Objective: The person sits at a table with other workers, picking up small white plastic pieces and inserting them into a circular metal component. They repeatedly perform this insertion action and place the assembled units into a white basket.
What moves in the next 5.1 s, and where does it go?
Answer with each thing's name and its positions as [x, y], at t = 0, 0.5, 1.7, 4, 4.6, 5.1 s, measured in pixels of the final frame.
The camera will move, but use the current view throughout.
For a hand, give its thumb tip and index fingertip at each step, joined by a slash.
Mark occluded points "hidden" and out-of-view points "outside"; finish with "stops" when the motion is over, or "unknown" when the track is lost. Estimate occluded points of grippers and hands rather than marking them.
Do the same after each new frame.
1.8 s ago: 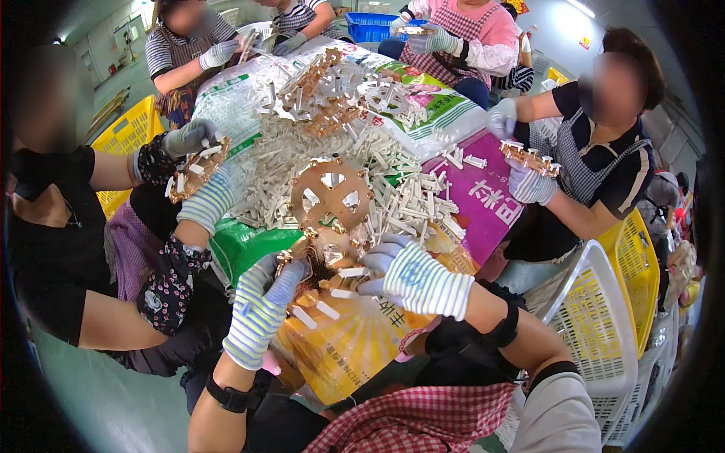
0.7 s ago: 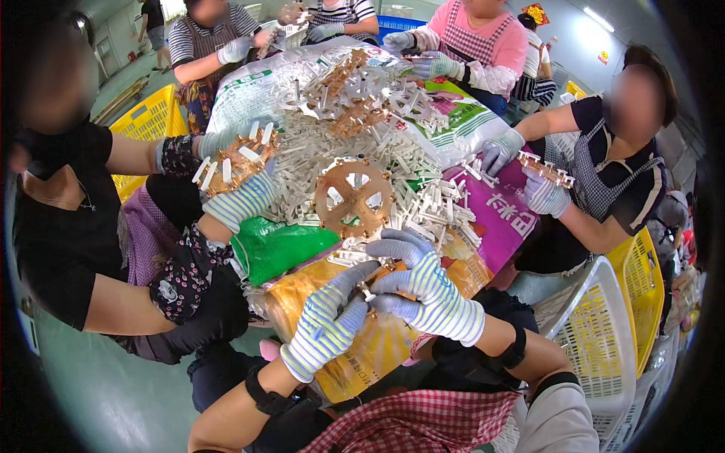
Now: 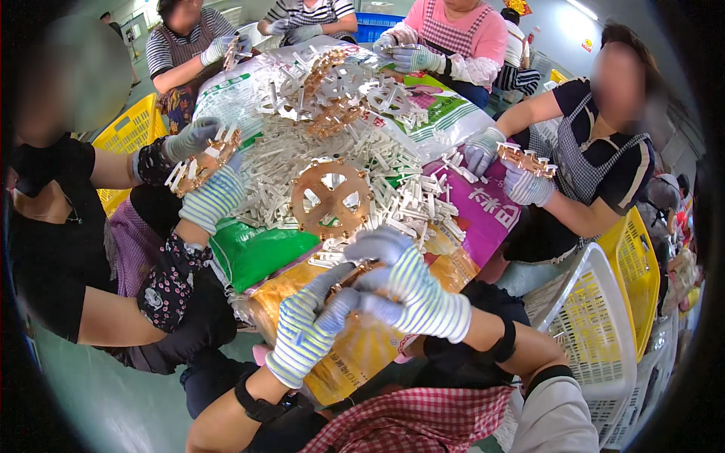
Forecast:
copper-colored circular metal disc: [351, 283] [343, 287] [335, 287] stops
small white plastic piece: hidden hidden hidden [360, 275] [342, 285] hidden
left hand: [349, 291]/[345, 268] [324, 280]/[320, 257] [326, 288]/[330, 266] [321, 290]/[324, 270] [325, 293]/[331, 270] [348, 300]/[339, 280]
right hand: [367, 299]/[371, 284] [403, 265]/[400, 249] [352, 281]/[343, 262] [372, 282]/[366, 265] [350, 303]/[348, 285] [344, 307]/[344, 294]

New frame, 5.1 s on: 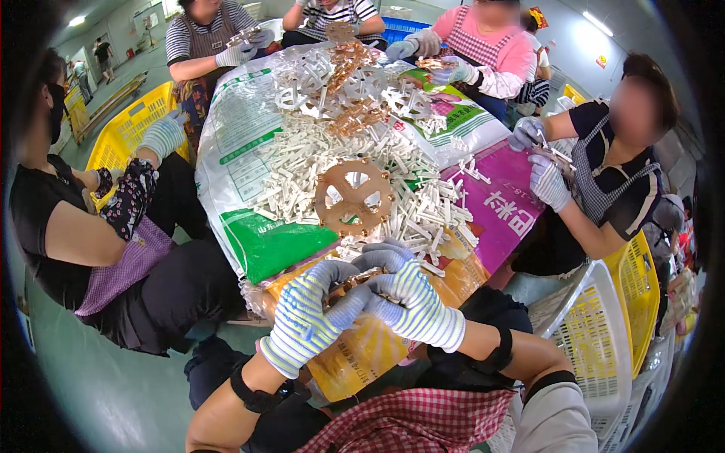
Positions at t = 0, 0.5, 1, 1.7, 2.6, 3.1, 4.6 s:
copper-colored circular metal disc: [351, 288] [350, 293] [359, 287] [362, 289] [356, 287] [357, 284] [358, 266]
left hand: [366, 295]/[358, 275] [341, 290]/[332, 273] [342, 287]/[344, 260] [348, 291]/[346, 263] [375, 300]/[368, 269] [374, 287]/[366, 270] [327, 265]/[315, 226]
right hand: [361, 303]/[361, 290] [412, 248]/[413, 238] [410, 251]/[405, 239] [404, 254]/[400, 239] [379, 299]/[379, 282] [380, 296]/[385, 274] [410, 249]/[394, 229]

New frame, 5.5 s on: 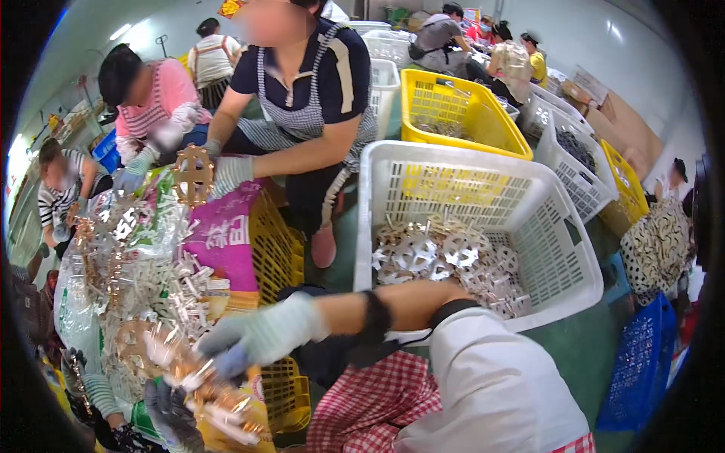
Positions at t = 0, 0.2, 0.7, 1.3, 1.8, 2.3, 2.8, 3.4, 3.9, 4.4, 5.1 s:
copper-colored circular metal disc: [206, 387] [362, 219] [452, 286] [409, 262] hidden hidden hidden hidden hidden hidden hidden
copper-colored circular metal disc: [136, 345] [136, 345] [136, 345] [136, 345] [136, 345] [165, 401] [198, 417] [198, 423] [190, 416] [181, 416] [186, 417]
small white plastic piece: hidden hidden hidden hidden hidden hidden hidden hidden hidden [178, 407] [191, 415]
left hand: [171, 403]/[156, 383] [161, 412]/[161, 385] [180, 407]/[186, 393] [190, 415]/[187, 399] [194, 400]/[190, 380] [162, 409]/[134, 398] [184, 416]/[178, 405] [181, 418]/[174, 409] [181, 418]/[169, 404] [187, 415]/[172, 398] [201, 418]/[183, 398]
right hand: [222, 369]/[226, 366] [386, 220]/[374, 217] [463, 288]/[459, 283] [430, 277]/[433, 275] [169, 318]/[161, 305] [159, 386]/[152, 377] [185, 329]/[168, 312] [192, 361]/[181, 362] [186, 355]/[177, 350] [187, 405]/[176, 401] [201, 418]/[191, 406]

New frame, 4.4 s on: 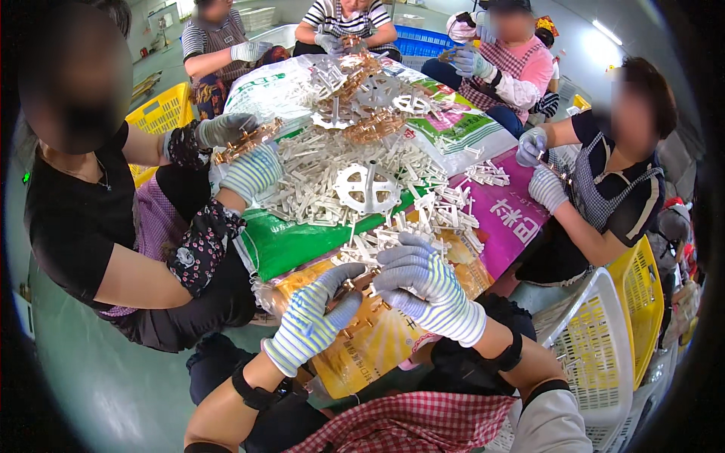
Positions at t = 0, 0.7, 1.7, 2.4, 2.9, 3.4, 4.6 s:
small white plastic piece: [373, 289] [373, 307] [374, 274] [383, 274] hidden hidden hidden
left hand: [356, 298]/[358, 269] [372, 316]/[376, 284] [347, 293]/[344, 275] [344, 288]/[343, 262] [355, 295]/[363, 268] [375, 304]/[366, 280] [347, 289]/[346, 264]
right hand: [385, 298]/[383, 286] [382, 320]/[385, 301] [418, 249]/[416, 242] [407, 255]/[411, 247] [382, 297]/[387, 283] [378, 314]/[377, 293] [402, 261]/[411, 253]

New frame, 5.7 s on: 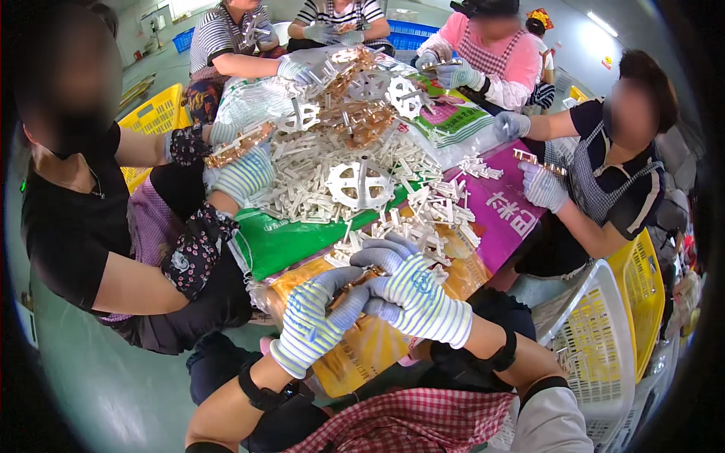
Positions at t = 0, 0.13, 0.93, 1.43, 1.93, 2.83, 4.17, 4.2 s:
left hand: [362, 294]/[358, 273] [359, 291]/[356, 270] [332, 282]/[333, 262] [349, 287]/[349, 259] [348, 287]/[351, 259] [349, 289]/[354, 264] [355, 290]/[356, 269] [357, 290]/[355, 269]
right hand: [364, 311]/[367, 293] [377, 296]/[376, 278] [396, 226]/[393, 217] [379, 287]/[362, 269] [373, 300]/[367, 281] [364, 301]/[364, 284] [367, 302]/[367, 290] [366, 302]/[366, 290]

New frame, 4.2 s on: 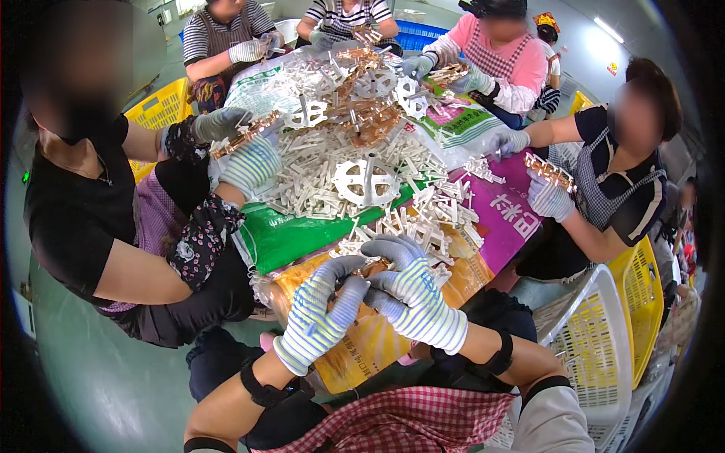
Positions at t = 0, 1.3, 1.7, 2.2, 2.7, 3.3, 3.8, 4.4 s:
copper-colored circular metal disc: [365, 279] [378, 253] [332, 272] [345, 282] [369, 267] [366, 273] [363, 273] [369, 286]
left hand: [362, 286]/[360, 265] [355, 281]/[351, 259] [312, 246]/[312, 237] [332, 278]/[325, 248] [354, 284]/[359, 256] [358, 288]/[363, 258] [363, 280]/[362, 265] [357, 278]/[352, 261]
right hand: [370, 298]/[371, 286] [419, 228]/[406, 220] [414, 233]/[409, 211] [392, 258]/[391, 247] [376, 290]/[373, 274] [370, 293]/[371, 280] [369, 295]/[370, 276] [382, 252]/[366, 247]

